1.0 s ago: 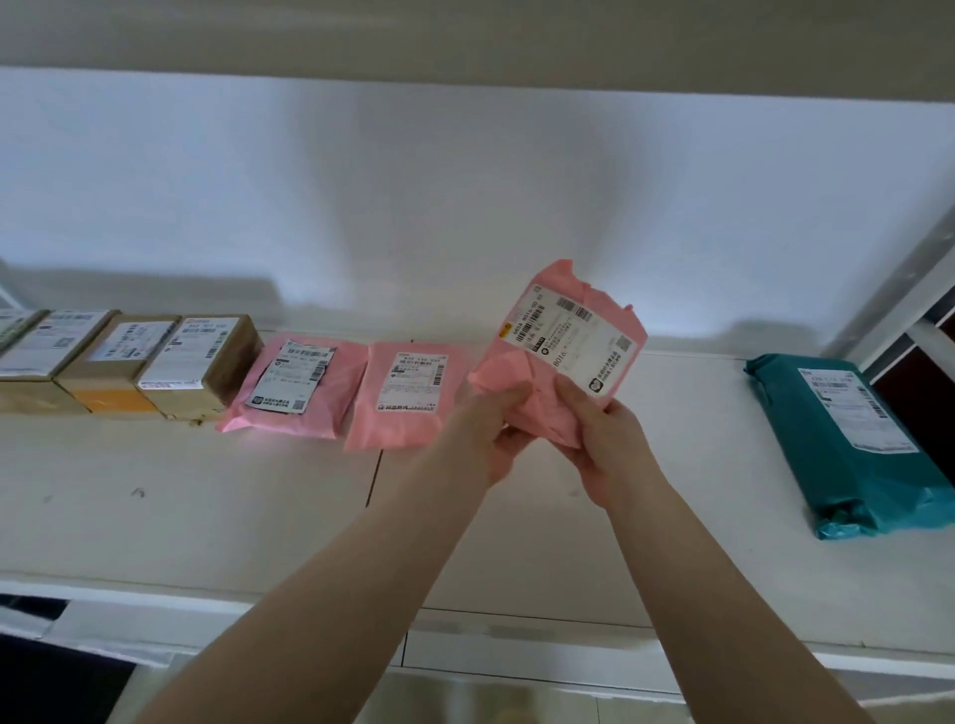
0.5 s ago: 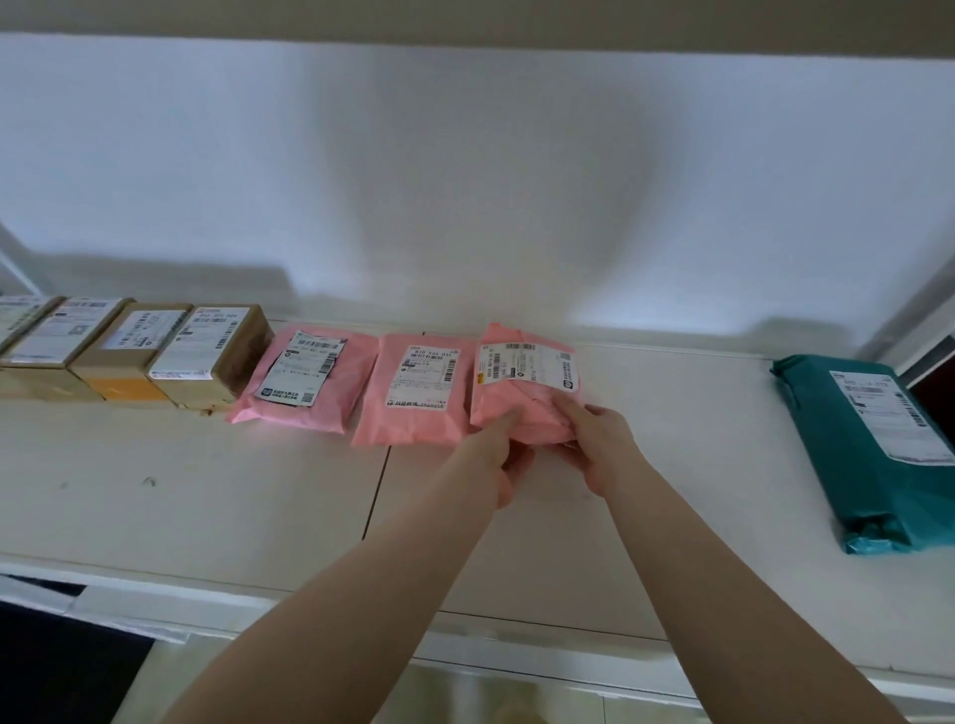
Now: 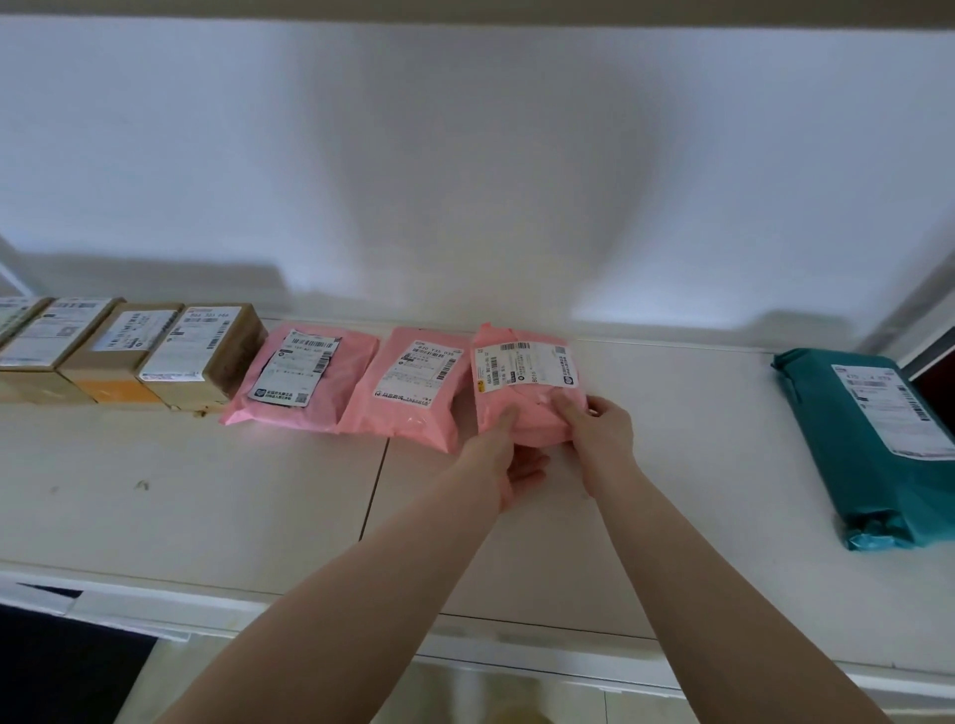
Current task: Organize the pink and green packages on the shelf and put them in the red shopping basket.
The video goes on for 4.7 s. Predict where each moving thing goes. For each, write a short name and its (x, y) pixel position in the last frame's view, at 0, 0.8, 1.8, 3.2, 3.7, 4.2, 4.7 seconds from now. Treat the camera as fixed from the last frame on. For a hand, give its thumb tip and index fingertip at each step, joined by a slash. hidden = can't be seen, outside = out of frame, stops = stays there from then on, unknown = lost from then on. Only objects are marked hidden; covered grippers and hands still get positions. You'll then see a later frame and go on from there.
green mailer package: (877, 443) (877, 443) (877, 443) (904, 452) (827, 429) (752, 417) (681, 465)
left hand: (519, 402)/(533, 437) (507, 397)/(552, 446) (532, 403)/(569, 455) (903, 438)/(867, 466) (830, 431)/(776, 432) (730, 458)/(684, 413) (632, 540)/(611, 453)
right hand: (556, 394)/(561, 401) (544, 391)/(551, 394) (551, 390)/(552, 405) (945, 446)/(952, 467) (859, 454)/(892, 444) (805, 462)/(797, 431) (752, 553)/(743, 478)

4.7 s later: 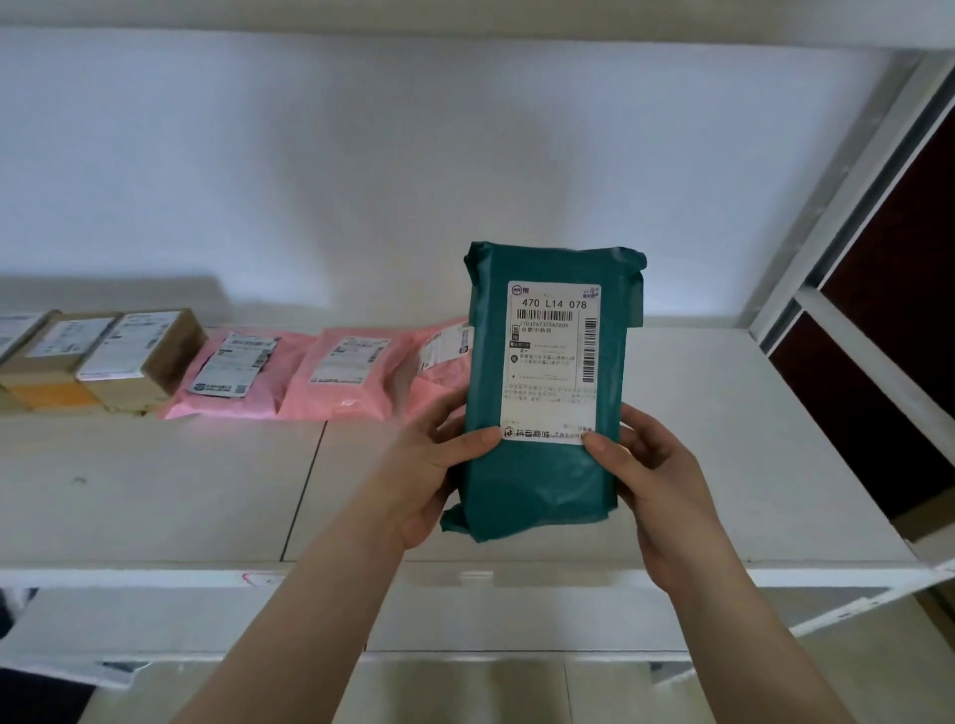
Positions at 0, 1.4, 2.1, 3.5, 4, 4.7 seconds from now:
green mailer package: (545, 388) (491, 346) (890, 694) outside outside outside
left hand: (504, 443)/(497, 389) (491, 379)/(466, 361) (782, 568)/(692, 489) unknown
right hand: (590, 439)/(598, 398) (575, 416)/(583, 398) outside unknown

